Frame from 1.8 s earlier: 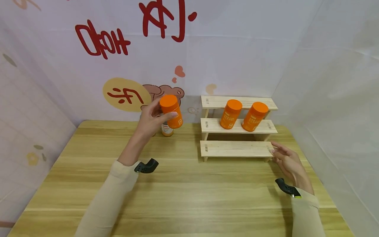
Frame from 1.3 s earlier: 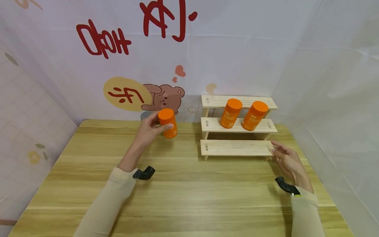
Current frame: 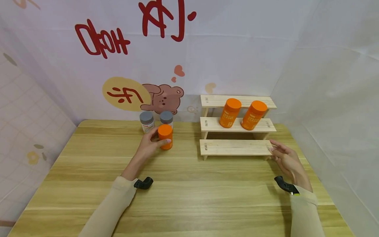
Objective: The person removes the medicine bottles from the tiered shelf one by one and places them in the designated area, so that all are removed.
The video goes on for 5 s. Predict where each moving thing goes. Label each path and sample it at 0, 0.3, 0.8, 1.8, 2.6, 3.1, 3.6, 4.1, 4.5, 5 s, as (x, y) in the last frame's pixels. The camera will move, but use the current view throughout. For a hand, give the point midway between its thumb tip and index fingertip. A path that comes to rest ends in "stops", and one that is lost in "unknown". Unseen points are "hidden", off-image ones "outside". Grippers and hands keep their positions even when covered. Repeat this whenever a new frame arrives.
left hand: (167, 133) (166, 134) (165, 124) (191, 113) (214, 113) (223, 110) (230, 108) (233, 110) (232, 110) (230, 113)

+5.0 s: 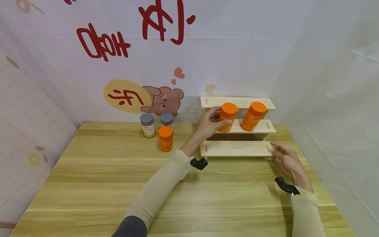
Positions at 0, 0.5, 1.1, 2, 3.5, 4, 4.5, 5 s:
orange medicine bottle: (227, 117) (221, 119) (205, 121) (182, 125) (142, 127) (141, 134) (143, 139) (144, 139)
left hand: (229, 114) (222, 116) (206, 118) (182, 123) (141, 124) (139, 130) (142, 135) (143, 137)

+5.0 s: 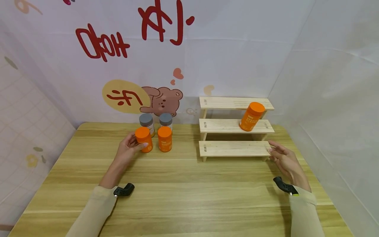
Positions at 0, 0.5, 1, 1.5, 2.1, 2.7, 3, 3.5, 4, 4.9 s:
left hand: (142, 137) (137, 130) (141, 124) (156, 120) (181, 120) (203, 120) (213, 120) (225, 118) (240, 117) (256, 114)

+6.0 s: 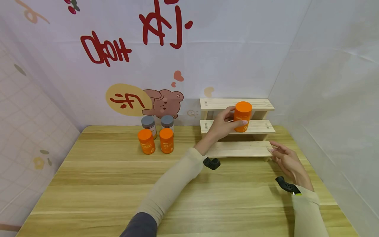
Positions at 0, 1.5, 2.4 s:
orange medicine bottle: (242, 117) (194, 136) (171, 153)
left hand: (245, 114) (194, 135) (171, 152)

